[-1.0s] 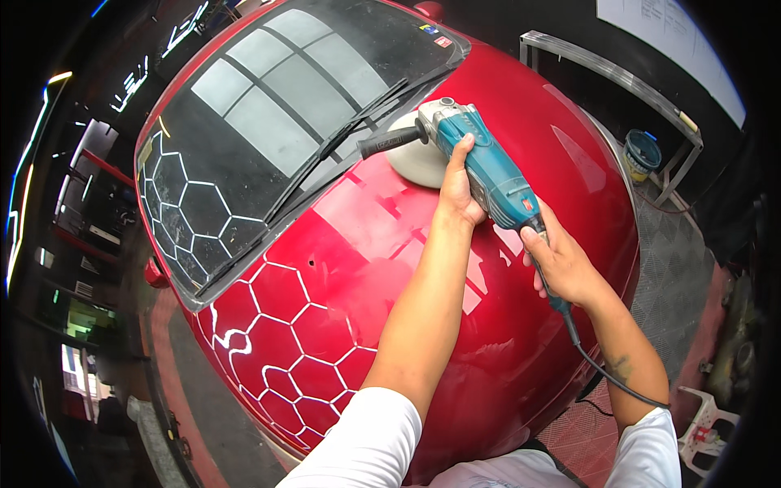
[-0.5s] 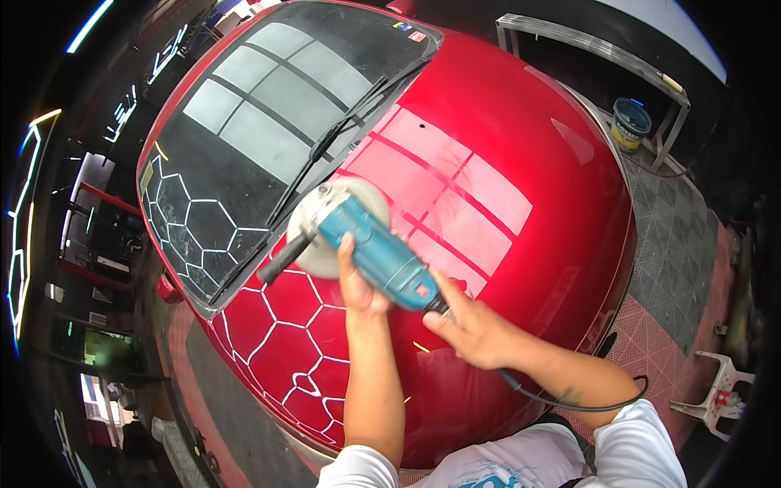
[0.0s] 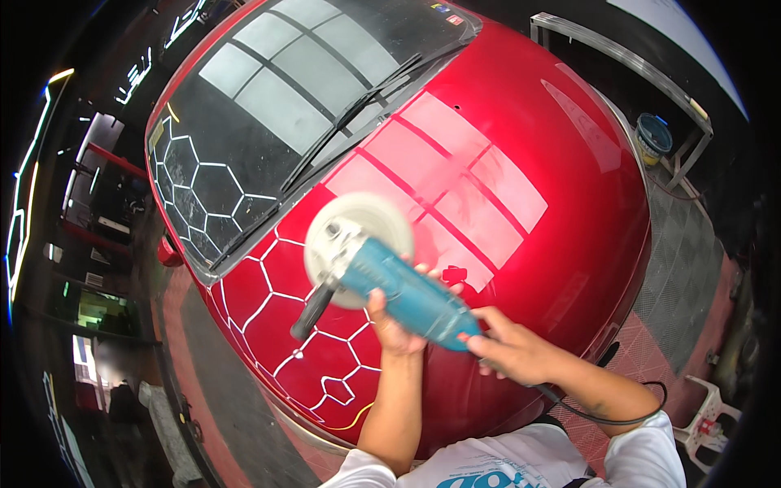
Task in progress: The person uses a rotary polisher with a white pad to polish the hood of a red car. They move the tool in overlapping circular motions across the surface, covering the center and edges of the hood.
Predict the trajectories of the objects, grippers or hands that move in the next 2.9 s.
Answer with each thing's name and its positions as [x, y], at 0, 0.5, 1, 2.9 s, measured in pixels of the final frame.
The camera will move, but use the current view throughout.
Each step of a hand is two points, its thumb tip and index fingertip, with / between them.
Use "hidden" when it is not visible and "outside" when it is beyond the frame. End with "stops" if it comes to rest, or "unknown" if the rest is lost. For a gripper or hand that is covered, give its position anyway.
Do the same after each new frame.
teal rotary polisher with white pad: [388, 279] [521, 187] [371, 293] [507, 252]
left hand: [368, 290]/[408, 256] [533, 185]/[547, 189] [360, 303]/[401, 275] [525, 271]/[537, 263]
right hand: [468, 342]/[471, 318] [586, 263]/[569, 278] [446, 354]/[454, 342] [557, 362]/[582, 315]

